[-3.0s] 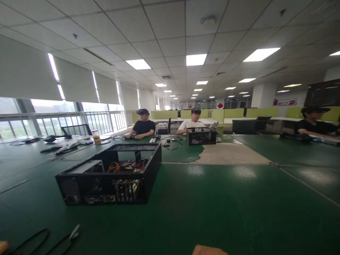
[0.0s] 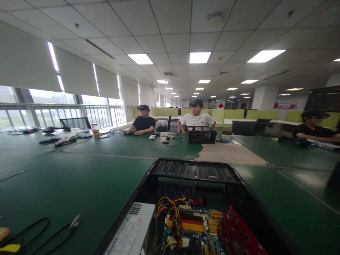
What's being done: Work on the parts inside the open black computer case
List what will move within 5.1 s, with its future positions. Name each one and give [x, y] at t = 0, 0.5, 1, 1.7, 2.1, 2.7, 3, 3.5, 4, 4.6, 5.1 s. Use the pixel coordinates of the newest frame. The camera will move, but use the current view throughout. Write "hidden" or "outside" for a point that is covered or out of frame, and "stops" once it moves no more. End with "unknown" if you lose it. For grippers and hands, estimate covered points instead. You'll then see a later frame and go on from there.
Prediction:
bundle of yellow, red and black power wires: [169, 211] [174, 225] [180, 241] [181, 239] [180, 238] stops

